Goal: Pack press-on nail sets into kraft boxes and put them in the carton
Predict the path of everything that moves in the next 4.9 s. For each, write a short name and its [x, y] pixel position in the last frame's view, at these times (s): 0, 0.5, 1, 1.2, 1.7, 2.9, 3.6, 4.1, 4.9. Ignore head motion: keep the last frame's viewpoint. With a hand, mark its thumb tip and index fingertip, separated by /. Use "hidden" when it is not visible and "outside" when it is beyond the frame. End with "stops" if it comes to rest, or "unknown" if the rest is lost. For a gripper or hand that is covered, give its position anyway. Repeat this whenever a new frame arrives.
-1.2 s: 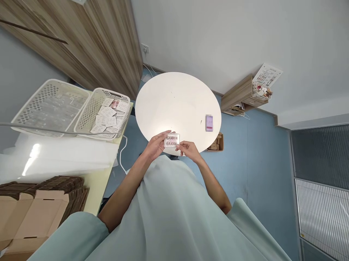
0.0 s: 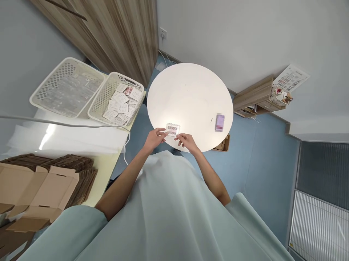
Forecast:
clear plastic case of press-on nails: [173, 130] [166, 131] stops
white foam wrapping sheet: hidden hidden hidden hidden hidden [87, 141] [141, 124] [185, 131] [192, 131]
left hand: [171, 132]/[166, 131] [162, 134]/[161, 132] [157, 135]/[157, 131] [149, 134]/[148, 130] [112, 143]/[113, 140] [75, 139]/[82, 142] [139, 127]/[145, 122] [184, 124]/[186, 131] [194, 124]/[191, 124]
right hand: [175, 134]/[175, 138] [169, 135]/[169, 136] [169, 136]/[169, 135] [162, 134]/[160, 134] [123, 136]/[122, 135] [96, 136]/[100, 138] [150, 118]/[154, 117] [192, 127]/[194, 123] [199, 123]/[198, 124]

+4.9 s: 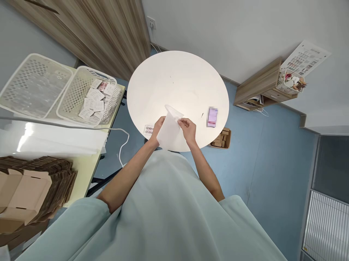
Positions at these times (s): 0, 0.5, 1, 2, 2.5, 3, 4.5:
clear plastic case of press-on nails: [149, 130] hidden hidden [162, 128] [169, 132] [168, 133] hidden
white foam wrapping sheet: [171, 129] [172, 122] [169, 124] [175, 128] [178, 130] [176, 132] [172, 123]
left hand: [171, 121]/[170, 121] [155, 117]/[157, 112] [153, 123]/[153, 112] [160, 134]/[162, 125] [165, 137]/[170, 129] [163, 138]/[170, 130] [166, 131]/[164, 134]
right hand: [179, 120]/[179, 121] [185, 115]/[186, 116] [184, 119]/[185, 120] [186, 129]/[191, 126] [188, 133]/[191, 130] [182, 137]/[183, 139] [163, 136]/[163, 137]

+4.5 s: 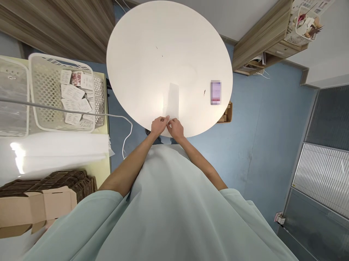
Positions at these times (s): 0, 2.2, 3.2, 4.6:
white foam wrapping sheet: [172, 107] [168, 108] [169, 109] [163, 114]
right hand: [167, 124]/[167, 125] [176, 116]/[175, 114] [175, 124]/[170, 118] [170, 116]/[166, 113]

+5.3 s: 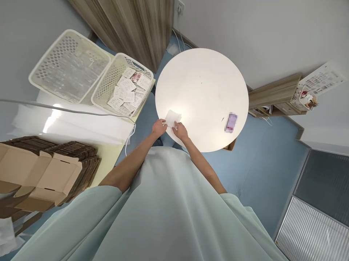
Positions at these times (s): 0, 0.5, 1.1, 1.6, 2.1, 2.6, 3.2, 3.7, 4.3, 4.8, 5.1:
kraft cardboard mailer box: [55, 178] [55, 178] [55, 178] [55, 178] [55, 178] [55, 178] [57, 176] [13, 188] [1, 183] [174, 142] [201, 127]
left hand: [166, 125]/[166, 121] [167, 125]/[168, 121] [161, 139]/[161, 135] [110, 156]/[107, 148] [82, 171]/[78, 165] [84, 169]/[84, 164] [75, 171]/[83, 165] [45, 181]/[55, 168] [58, 182]/[68, 165] [177, 153]/[190, 150] [197, 143]/[207, 142]
right hand: [173, 127]/[174, 121] [180, 130]/[179, 126] [176, 139]/[173, 137] [142, 153]/[140, 150] [104, 172]/[102, 169] [86, 173]/[86, 169] [93, 170]/[93, 168] [97, 171]/[96, 167] [57, 172]/[82, 151] [196, 145]/[198, 145] [214, 140]/[214, 140]

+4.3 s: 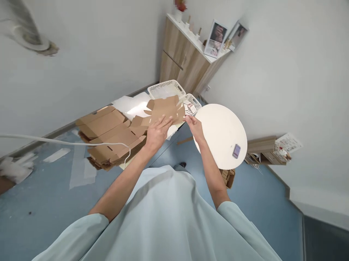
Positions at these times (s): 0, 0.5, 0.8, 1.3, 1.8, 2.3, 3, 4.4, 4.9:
kraft cardboard mailer box: [162, 113] [214, 136] [223, 139] [219, 145] stops
left hand: [167, 127]/[175, 121] [212, 146]/[219, 148] [219, 151]/[224, 153] [213, 156]/[217, 157] [205, 154]/[208, 151] [207, 150]/[207, 148] [207, 152]/[207, 143] [212, 149]/[208, 147] [209, 148]/[206, 148]
right hand: [186, 116]/[183, 117] [224, 144]/[223, 147] [230, 152]/[229, 153] [224, 158]/[222, 158] [225, 151]/[224, 150] [220, 149]/[222, 146] [213, 158]/[220, 147] stops

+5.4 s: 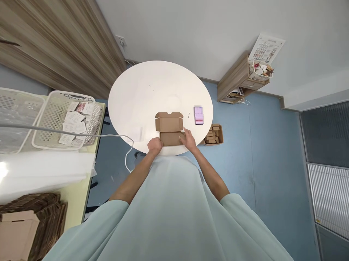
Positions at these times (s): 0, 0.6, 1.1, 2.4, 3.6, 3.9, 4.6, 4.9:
white foam wrapping sheet: [136, 134] [136, 134] [136, 134] [136, 132] [173, 135] stops
left hand: [160, 142]/[159, 143] [160, 142]/[159, 142] [160, 142]/[159, 143] [141, 135]/[131, 130] [171, 138]/[169, 134] [170, 139]/[169, 137] [164, 123]/[156, 115] [167, 122]/[158, 113]
right hand: [180, 138]/[183, 127] [183, 138]/[182, 139] [181, 138]/[181, 141] [180, 137]/[181, 141] [177, 137]/[176, 138] [176, 137]/[176, 138] [182, 120]/[187, 117] [180, 120]/[184, 115]

